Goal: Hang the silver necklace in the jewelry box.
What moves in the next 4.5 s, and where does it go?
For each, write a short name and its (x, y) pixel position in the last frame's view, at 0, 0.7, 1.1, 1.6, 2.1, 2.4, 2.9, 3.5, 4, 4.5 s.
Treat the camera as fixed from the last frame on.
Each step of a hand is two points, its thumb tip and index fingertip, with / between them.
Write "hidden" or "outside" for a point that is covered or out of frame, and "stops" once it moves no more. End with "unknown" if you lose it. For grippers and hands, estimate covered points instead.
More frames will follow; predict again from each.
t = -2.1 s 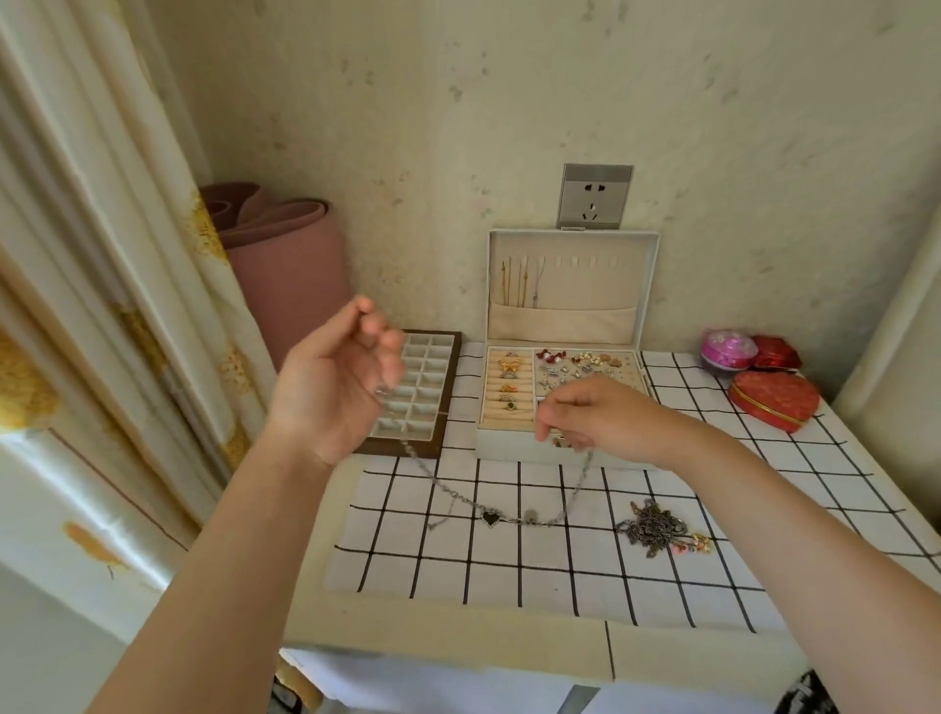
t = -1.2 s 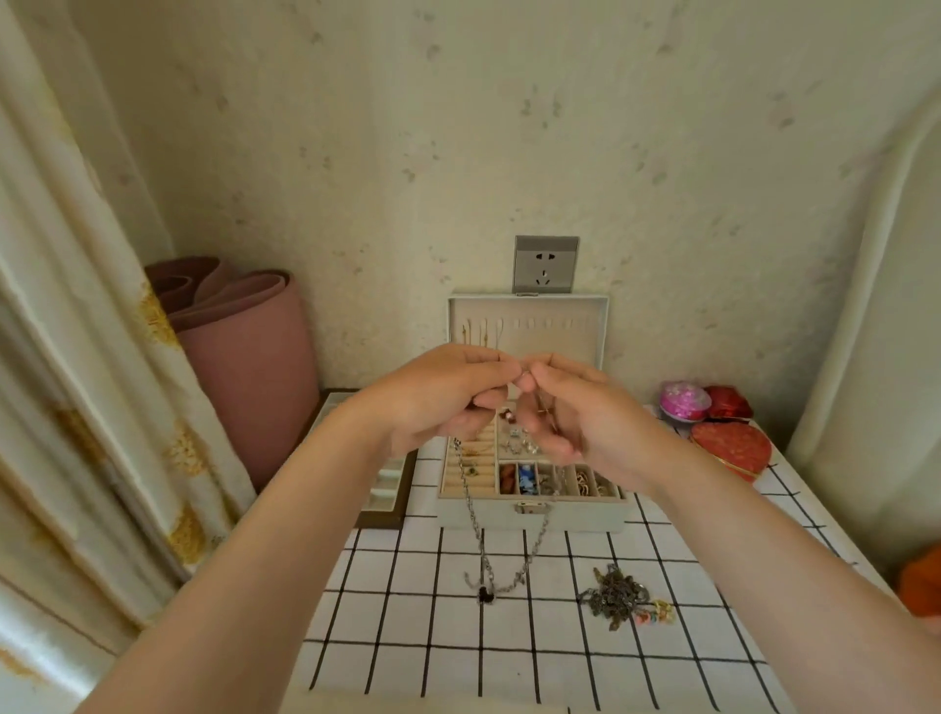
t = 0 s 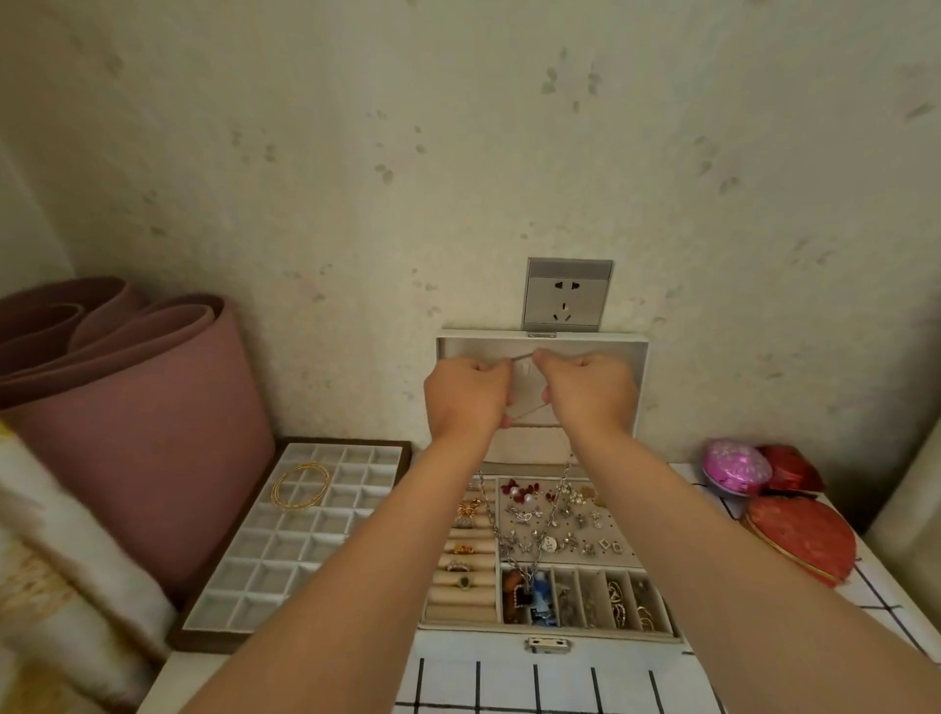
silver necklace with black heart pendant: (529, 537) (531, 520) (522, 473) (508, 454) (517, 419) (527, 400) (529, 395) (527, 409) (523, 398) (523, 398)
left hand: (502, 367)/(506, 394) (521, 405)/(536, 416) (500, 484)/(529, 461) (522, 447)/(532, 470) (537, 370)/(547, 384) (525, 355)/(530, 373) (508, 456)/(510, 422) (509, 448)/(511, 433) (520, 458)/(528, 415) (637, 657)/(647, 668)
right hand: (544, 351)/(543, 385) (495, 465)/(488, 464) (509, 407)/(500, 433) (516, 410)/(513, 438) (512, 440)/(496, 436) (525, 382)/(508, 393) (536, 381)/(521, 385) (543, 425)/(527, 430) (552, 453)/(524, 422) (653, 702)/(634, 691)

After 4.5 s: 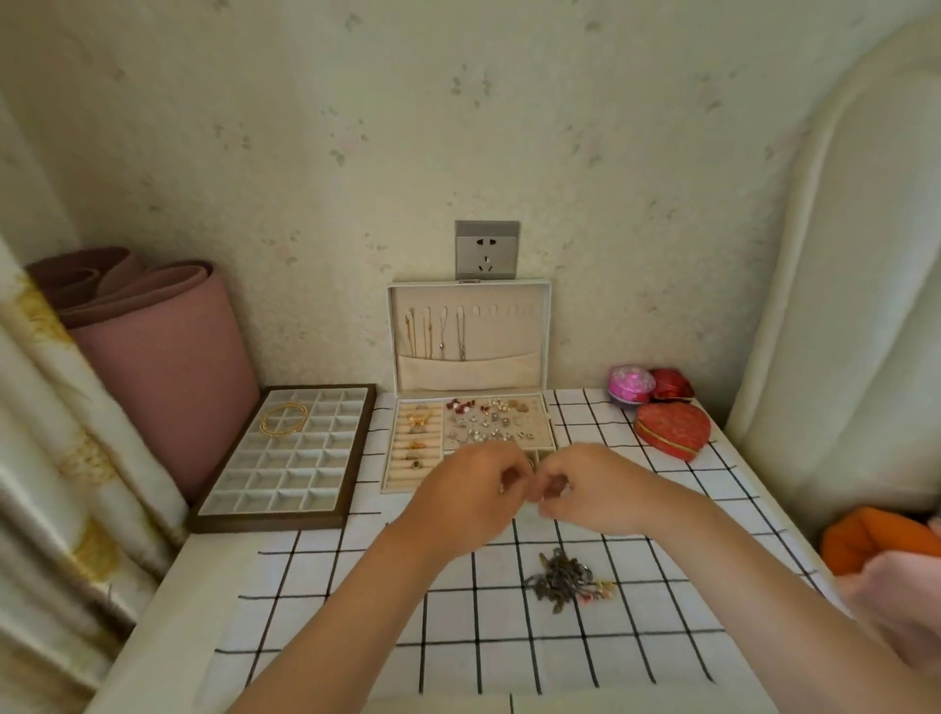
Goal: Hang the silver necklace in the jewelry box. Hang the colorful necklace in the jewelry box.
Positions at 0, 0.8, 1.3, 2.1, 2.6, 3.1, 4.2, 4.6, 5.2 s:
gold necklace with colorful charms: (597, 590) (597, 590) (597, 590) (557, 604) (487, 564) (462, 561) (452, 570) (455, 558) (459, 557)
tangled bunch of dark chains: (560, 580) (554, 574) (532, 581) (503, 577) (456, 548) (441, 567) (450, 566) (445, 567) (458, 562)
left hand: (526, 476)/(533, 484) (525, 564)/(542, 532) (510, 548)/(510, 561) (507, 561)/(516, 557) (439, 508)/(438, 528) (403, 559)/(409, 544) (424, 514)/(418, 516) (321, 567)/(315, 576) (459, 570)/(454, 566)
right hand: (539, 507)/(527, 503) (534, 539)/(525, 537) (549, 532)/(531, 516) (547, 523)/(526, 522) (547, 538)/(547, 569) (532, 553)/(524, 549) (491, 520)/(494, 528) (524, 556)/(531, 560) (474, 574)/(476, 577)

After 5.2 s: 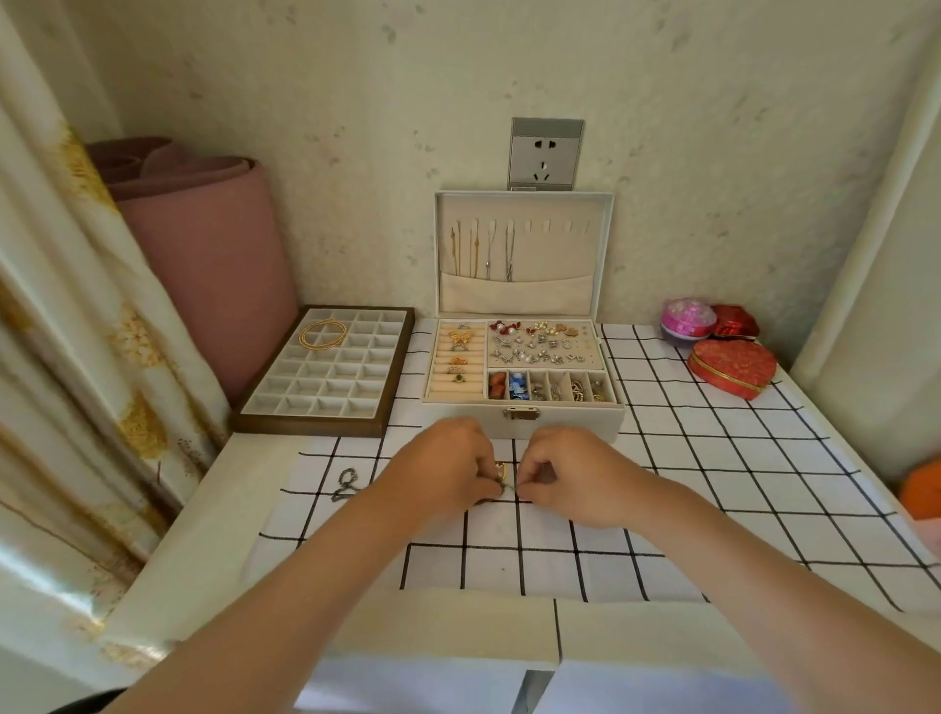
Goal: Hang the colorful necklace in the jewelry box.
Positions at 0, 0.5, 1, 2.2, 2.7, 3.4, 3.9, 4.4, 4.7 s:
gold necklace with colorful charms: (500, 473) (478, 494) (453, 519) stops
tangled bunch of dark chains: (496, 481) (490, 478) (471, 460) (485, 458) (483, 475) (495, 507) (486, 475) (489, 481) (488, 483)
left hand: (501, 481)/(496, 478) (488, 426)/(486, 439) (445, 402)/(443, 418) (462, 412)/(462, 420) (475, 416)/(474, 415) (483, 420)/(473, 427) (489, 446)/(499, 465) (495, 444)/(499, 466) (498, 445)/(504, 452)
right hand: (517, 486)/(518, 489) (531, 418)/(536, 429) (546, 446)/(551, 455) (502, 429)/(504, 439) (500, 470)/(499, 462) (497, 470)/(486, 467) (534, 431)/(520, 436) (508, 472)/(502, 455) (509, 464)/(507, 463)

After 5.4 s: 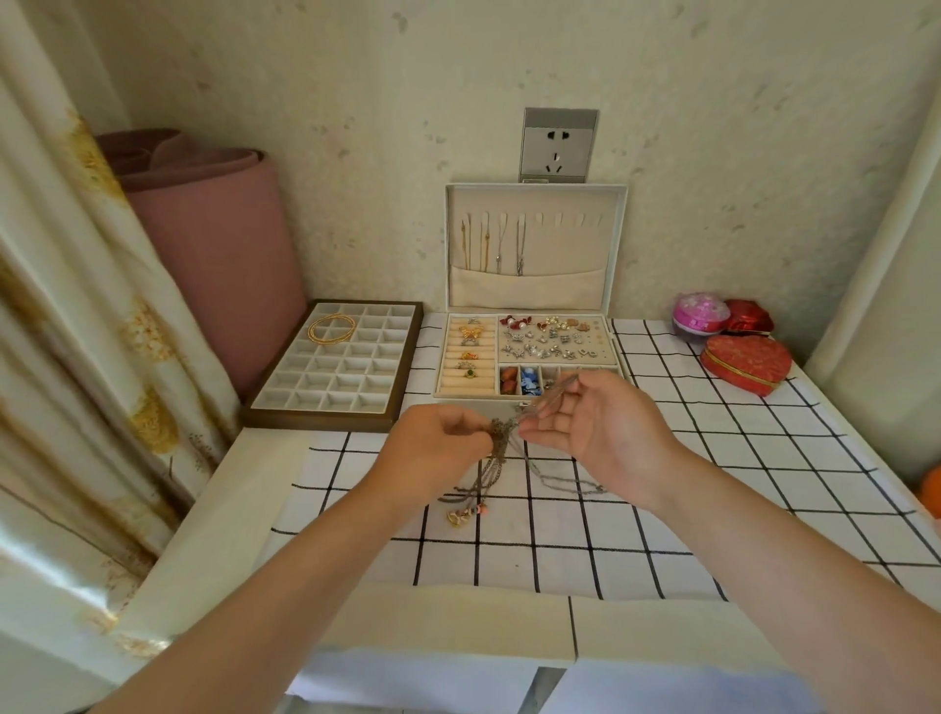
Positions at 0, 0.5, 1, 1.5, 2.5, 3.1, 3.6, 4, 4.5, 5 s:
gold necklace with colorful charms: (465, 512) (494, 487) (474, 501) (474, 501) (474, 501) (474, 501) (458, 504) (491, 486) (480, 487) (478, 423)
tangled bunch of dark chains: (496, 449) (492, 458) (471, 530) (468, 539) (437, 543) (441, 544) (464, 534) (470, 504) (468, 497) (463, 468)
left hand: (492, 436)/(503, 434) (450, 464)/(481, 458) (442, 544)/(430, 559) (462, 517)/(459, 512) (399, 557)/(402, 545) (447, 477)/(448, 477) (440, 501)/(450, 490) (413, 489)/(415, 487) (442, 485)/(442, 484) (423, 440)/(427, 456)
right hand: (566, 384)/(545, 395) (564, 371)/(570, 390) (524, 562)/(521, 561) (453, 521)/(459, 524) (538, 545)/(539, 559) (514, 514)/(517, 512) (462, 506)/(442, 490) (510, 468)/(506, 472) (501, 467)/(499, 474) (524, 391)/(508, 399)

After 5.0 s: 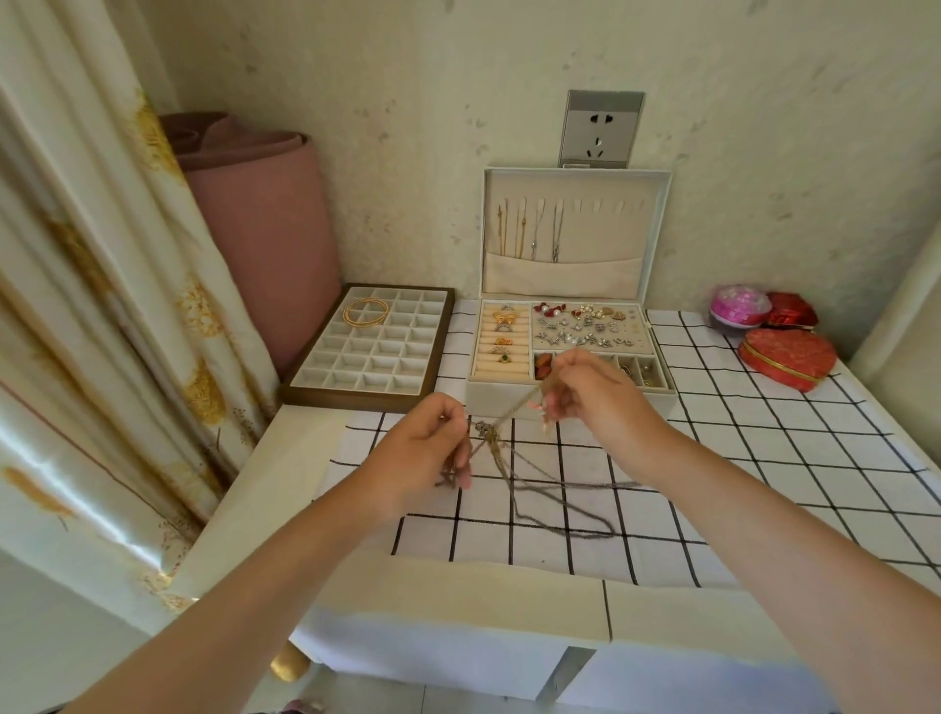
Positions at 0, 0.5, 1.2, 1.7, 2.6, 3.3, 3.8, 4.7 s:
gold necklace with colorful charms: (522, 403) (523, 420) (448, 402) (435, 423) (467, 447) (514, 436) (577, 456) (617, 401)
tangled bunch of dark chains: (496, 452) (484, 491) (464, 475) stops
left hand: (461, 421)/(465, 437) (450, 501)/(443, 515) (415, 386)/(439, 394) (382, 406)/(401, 415) (459, 385)/(463, 388) (515, 340)/(513, 361) (527, 366)/(486, 384) (613, 250)/(611, 278)
right hand: (561, 377)/(546, 383) (559, 357)/(557, 379) (493, 405)/(472, 417) (510, 452)/(471, 437) (474, 395)/(462, 389) (527, 387)/(506, 363) (569, 347)/(542, 361) (603, 280)/(573, 295)

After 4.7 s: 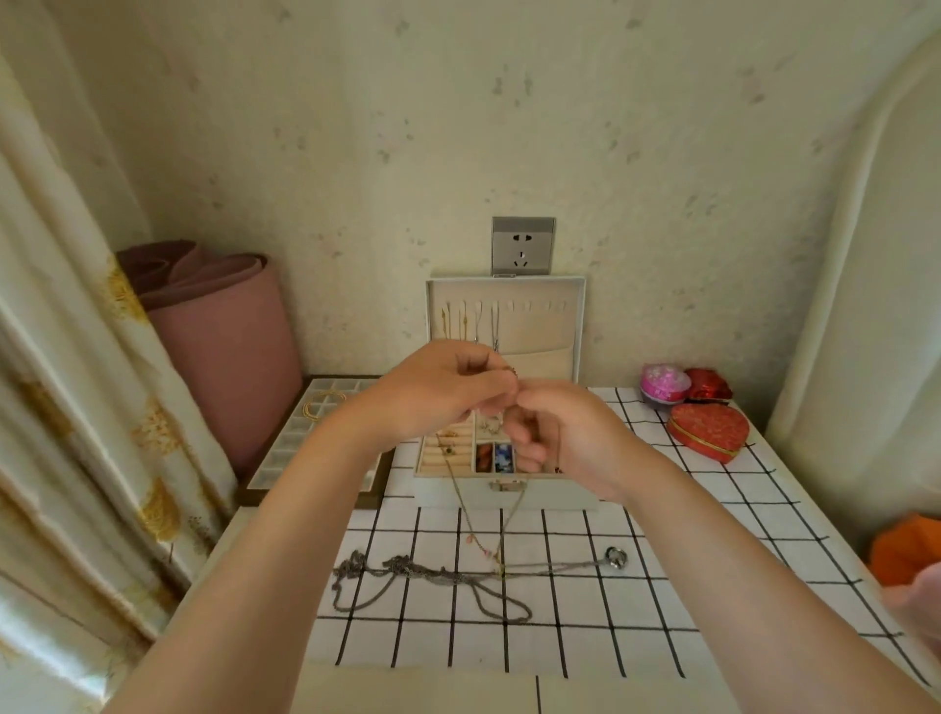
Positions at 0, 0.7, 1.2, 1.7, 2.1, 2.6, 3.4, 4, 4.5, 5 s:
gold necklace with colorful charms: (484, 542) (501, 370) (509, 392) (502, 369) (510, 338) (513, 330) (515, 331) (508, 340) (508, 347) (511, 335)
left hand: (512, 379)/(513, 401) (497, 273)/(492, 293) (502, 292)/(497, 324) (512, 313)/(515, 333) (504, 316)/(514, 318) (514, 342)/(521, 350) (482, 339)/(496, 334) (484, 370)/(486, 362) (486, 369)/(489, 356) (480, 362)/(494, 352)
right hand: (509, 400)/(484, 416) (522, 267)/(527, 278) (519, 287)/(533, 316) (501, 350)/(498, 356) (499, 324)/(495, 348) (511, 306)/(503, 331) (519, 306)/(513, 324) (512, 334)/(501, 337) (507, 352)/(507, 344) (521, 345)/(508, 344)

